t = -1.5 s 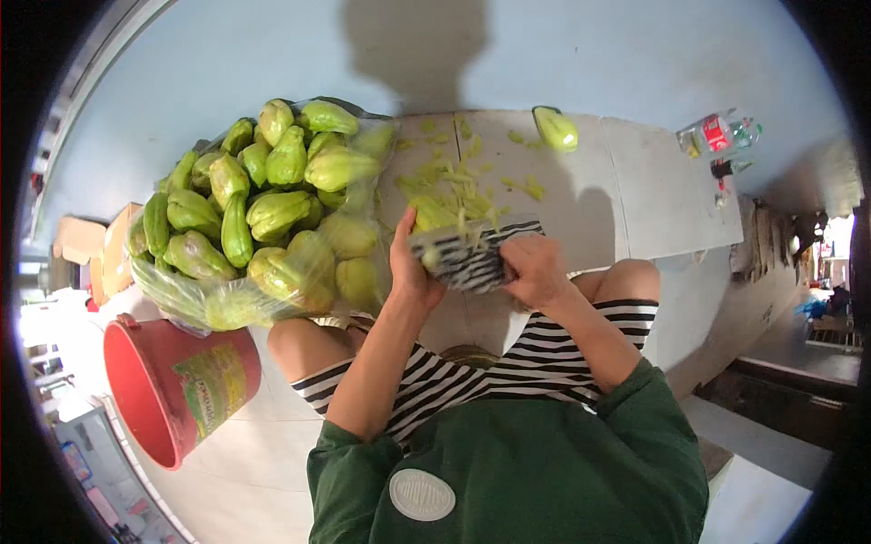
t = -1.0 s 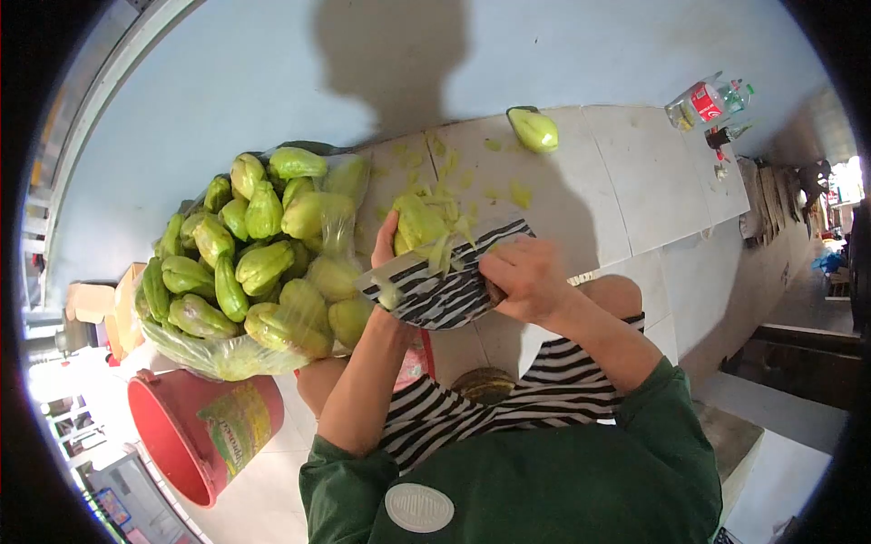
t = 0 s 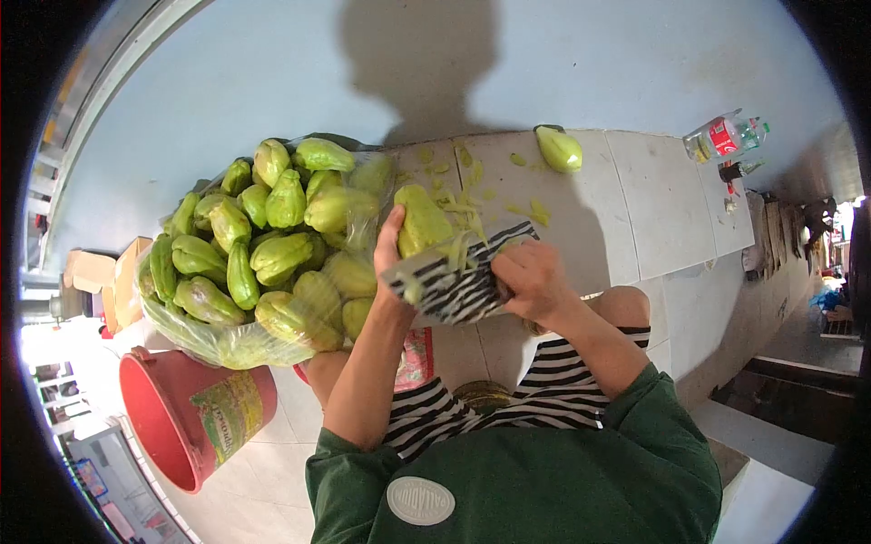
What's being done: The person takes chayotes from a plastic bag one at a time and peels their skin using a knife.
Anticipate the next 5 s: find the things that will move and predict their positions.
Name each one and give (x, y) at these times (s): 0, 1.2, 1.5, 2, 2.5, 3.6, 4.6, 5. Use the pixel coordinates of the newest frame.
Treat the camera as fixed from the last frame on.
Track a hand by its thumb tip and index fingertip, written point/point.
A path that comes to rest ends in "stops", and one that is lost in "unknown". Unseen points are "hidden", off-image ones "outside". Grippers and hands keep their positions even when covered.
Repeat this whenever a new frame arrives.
green chayote: (423, 228) (437, 237) (438, 242) (433, 255) (433, 257) (405, 239) (396, 239) (404, 240)
steel cleaver knife: (455, 276) (459, 286) (471, 262) (478, 249) (473, 224) (437, 279) (454, 262) (458, 272)
left hand: (395, 205)/(423, 202) (416, 219)/(438, 207) (416, 221)/(434, 208) (405, 220)/(427, 204) (411, 222)/(434, 205) (362, 221)/(404, 213) (358, 219)/(394, 199) (365, 217)/(403, 195)
right hand: (500, 286)/(510, 277) (500, 303)/(511, 288) (510, 285)/(524, 271) (502, 279)/(515, 262) (501, 254)/(510, 239) (476, 287)/(480, 282) (490, 280)/(498, 267) (494, 286)/(505, 270)

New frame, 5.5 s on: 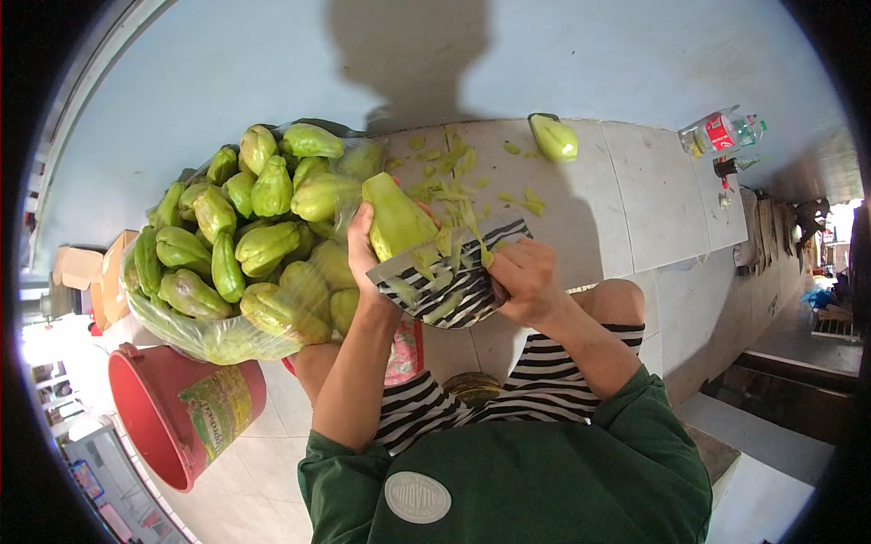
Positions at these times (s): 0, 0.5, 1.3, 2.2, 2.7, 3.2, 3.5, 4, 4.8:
green chayote: (399, 224) (401, 229) (431, 246) (398, 231) (392, 229) (386, 229) (397, 231) (415, 243) (388, 223)
steel cleaver knife: (446, 276) (449, 269) (461, 192) (430, 279) (439, 274) (452, 246) (452, 248) (455, 224) (440, 256)
left hand: (360, 203)/(400, 182) (368, 209)/(405, 181) (395, 212)/(435, 189) (360, 212)/(405, 194) (353, 212)/(390, 188) (356, 208)/(391, 179) (370, 213)/(402, 180) (389, 220)/(427, 188) (349, 207)/(381, 186)
right hand: (489, 284)/(501, 272) (486, 285)/(499, 268) (491, 226)/(501, 220) (474, 285)/(478, 273) (478, 283)/(487, 271) (491, 266)/(501, 254) (490, 272)/(502, 261) (490, 251)/(500, 241) (475, 267)/(487, 255)

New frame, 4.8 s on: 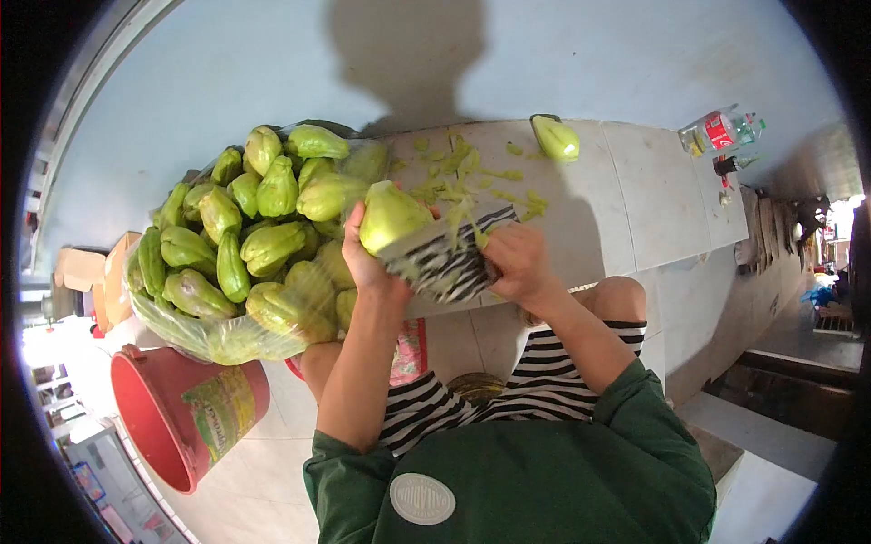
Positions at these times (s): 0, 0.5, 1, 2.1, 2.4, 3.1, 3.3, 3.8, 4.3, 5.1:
green chayote: (395, 222) (393, 223) (391, 225) (410, 230) (415, 231) (415, 229) (424, 240) (408, 231) (411, 234) (391, 217)
steel cleaver knife: (446, 254) (451, 247) (453, 248) (457, 252) (457, 252) (452, 262) (459, 224) (456, 265) (458, 239) (504, 177)
left hand: (356, 206)/(388, 185) (359, 209)/(396, 190) (351, 207)/(383, 184) (377, 208)/(409, 177) (382, 214)/(415, 181) (385, 217)/(416, 182) (389, 209)/(420, 180) (379, 211)/(411, 179) (380, 211)/(411, 180) (351, 198)/(382, 177)
right hand: (481, 264)/(492, 253) (493, 261)/(506, 254) (493, 263)/(501, 257) (492, 271)/(504, 256) (492, 271)/(504, 256) (495, 275)/(507, 264) (496, 257)/(510, 242) (499, 277)/(508, 266) (494, 255)/(501, 244) (495, 227)/(510, 228)

